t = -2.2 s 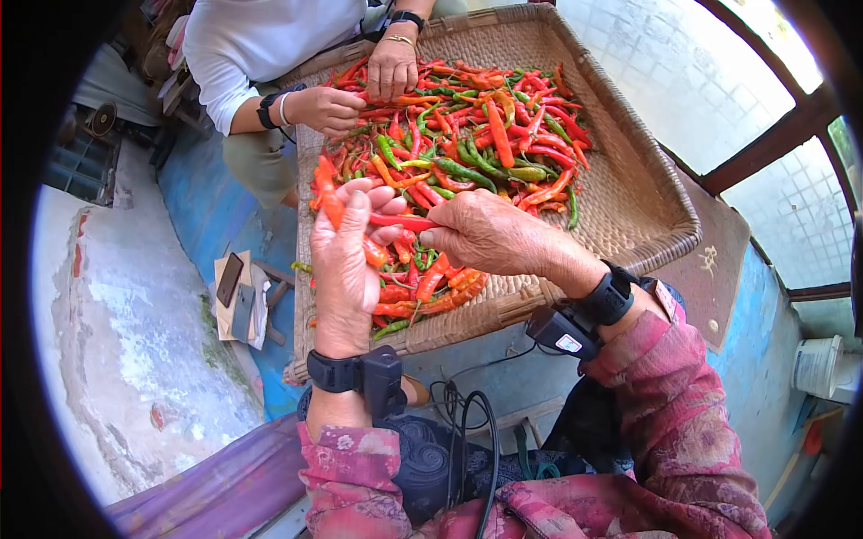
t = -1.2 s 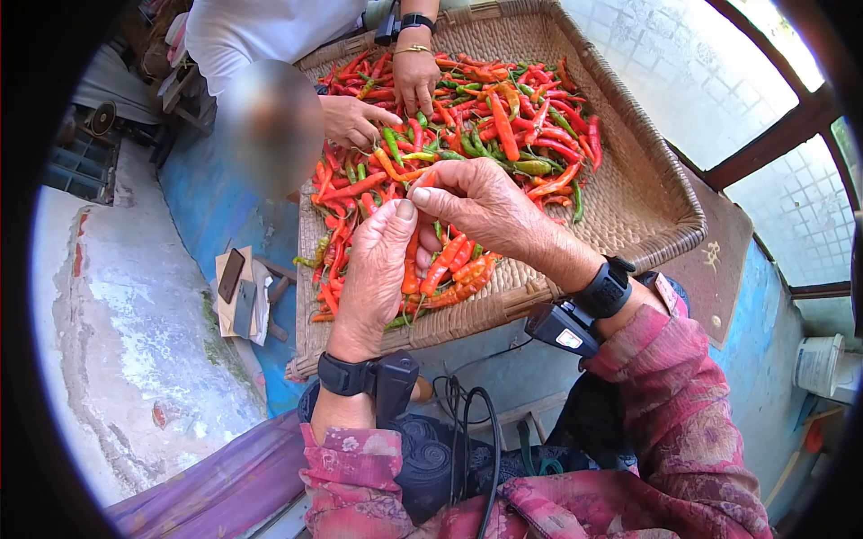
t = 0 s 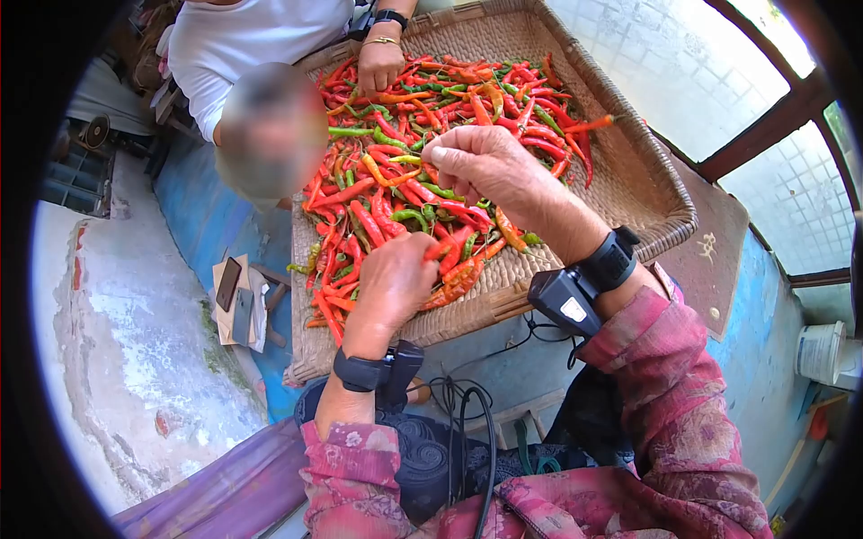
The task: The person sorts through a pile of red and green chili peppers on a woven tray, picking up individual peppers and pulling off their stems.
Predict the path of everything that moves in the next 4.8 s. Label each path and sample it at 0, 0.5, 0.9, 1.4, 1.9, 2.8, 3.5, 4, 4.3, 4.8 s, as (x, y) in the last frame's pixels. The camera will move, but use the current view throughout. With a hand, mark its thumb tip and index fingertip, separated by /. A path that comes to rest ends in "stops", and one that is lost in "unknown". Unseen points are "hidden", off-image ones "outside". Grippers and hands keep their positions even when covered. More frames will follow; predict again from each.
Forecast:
tapered orange-red chili pepper: (438, 249) (368, 192) (369, 219) (414, 189) hidden hidden hidden hidden hidden hidden
green chili pepper: hidden hidden hidden (402, 217) (402, 217) (406, 177) (449, 92) (449, 114) stops
wrinkled orange chili pepper: (457, 282) (457, 282) (457, 282) (457, 282) (457, 282) (457, 282) (457, 282) (454, 276) (453, 285) (388, 216)
left hand: (431, 260)/(425, 250) (376, 207)/(394, 201) (353, 209)/(360, 203) (349, 202)/(351, 203) (385, 235)/(374, 219) (408, 215)/(428, 244) (426, 295)/(436, 279) (447, 289)/(433, 277) (436, 289)/(426, 281) (350, 208)/(355, 207)
right hand: (432, 151)/(427, 167) (374, 238)/(389, 254) (381, 235)/(390, 252) (424, 202)/(444, 220) (475, 100)/(459, 109) (400, 187)/(406, 203) (473, 85)/(460, 95) (436, 248)/(430, 239) (445, 275)/(445, 265) (406, 231)/(428, 238)

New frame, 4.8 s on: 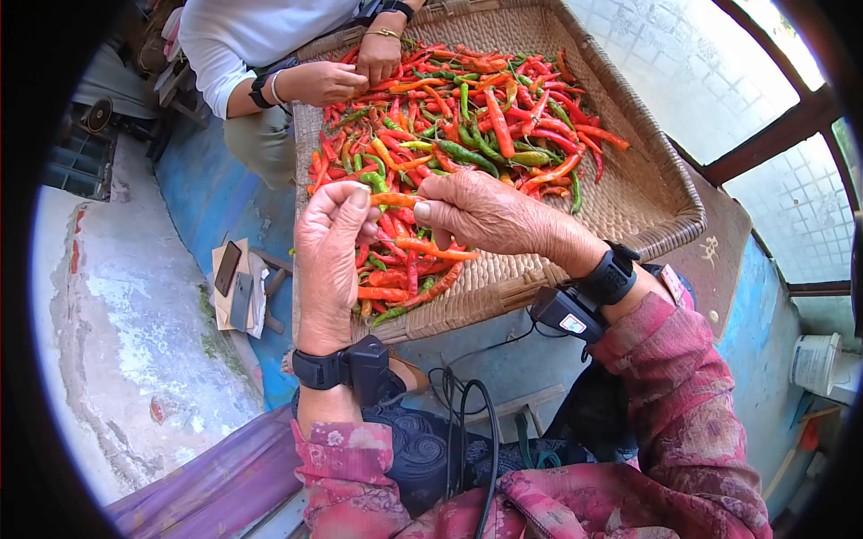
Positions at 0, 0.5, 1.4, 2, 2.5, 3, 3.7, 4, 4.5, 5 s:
wrinkled orange chili pepper: (398, 201) (439, 143) (419, 162) (419, 162) hidden hidden hidden hidden hidden hidden
long orange chili pepper: (431, 248) (431, 248) (441, 233) (433, 234) (378, 184) (393, 164) (391, 173) (376, 159) (403, 156) (415, 222)
bright red chili pepper: hidden (468, 198) (468, 198) (468, 198) (442, 217) (435, 189) (412, 186) (418, 217) (420, 200) (436, 171)
left hand: (360, 190)/(365, 189) (409, 228)/(406, 213) (439, 255)/(424, 240) (423, 259)/(420, 242) (356, 213)/(355, 194) (395, 202)/(403, 185) (417, 195)/(410, 195) (395, 188)/(404, 191) (405, 188)/(426, 199) (414, 193)/(436, 229)
right hand: (417, 216)/(438, 224) (466, 160)/(475, 162) (442, 172)/(445, 171) (481, 226)/(474, 180) (461, 219)/(450, 203) (432, 230)/(425, 204) (429, 228)/(440, 215) (447, 218)/(443, 200) (425, 221)/(430, 219) (431, 190)/(425, 218)

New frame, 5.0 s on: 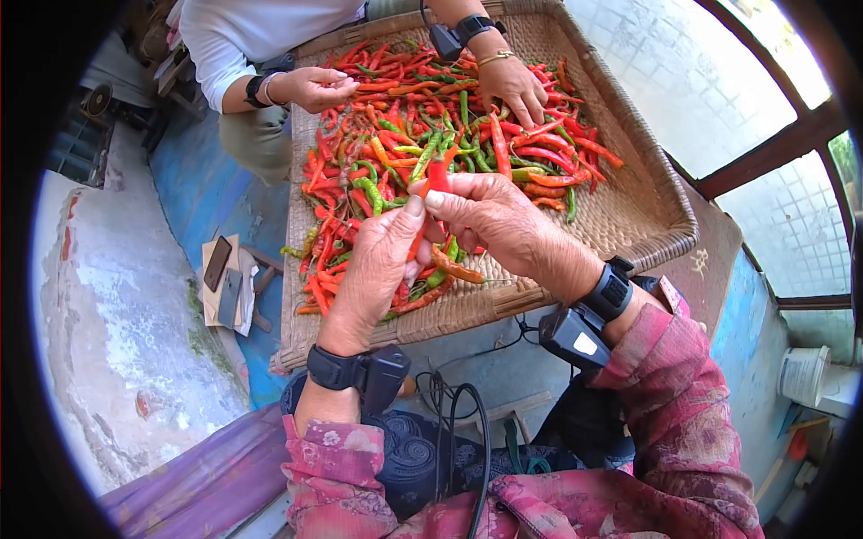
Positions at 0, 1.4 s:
curved brownish-orange chili pepper: (456, 268) (413, 225)
left hand: (414, 197)/(433, 234) (398, 200)/(400, 200)
right hand: (432, 194)/(424, 222) (423, 243)/(427, 229)

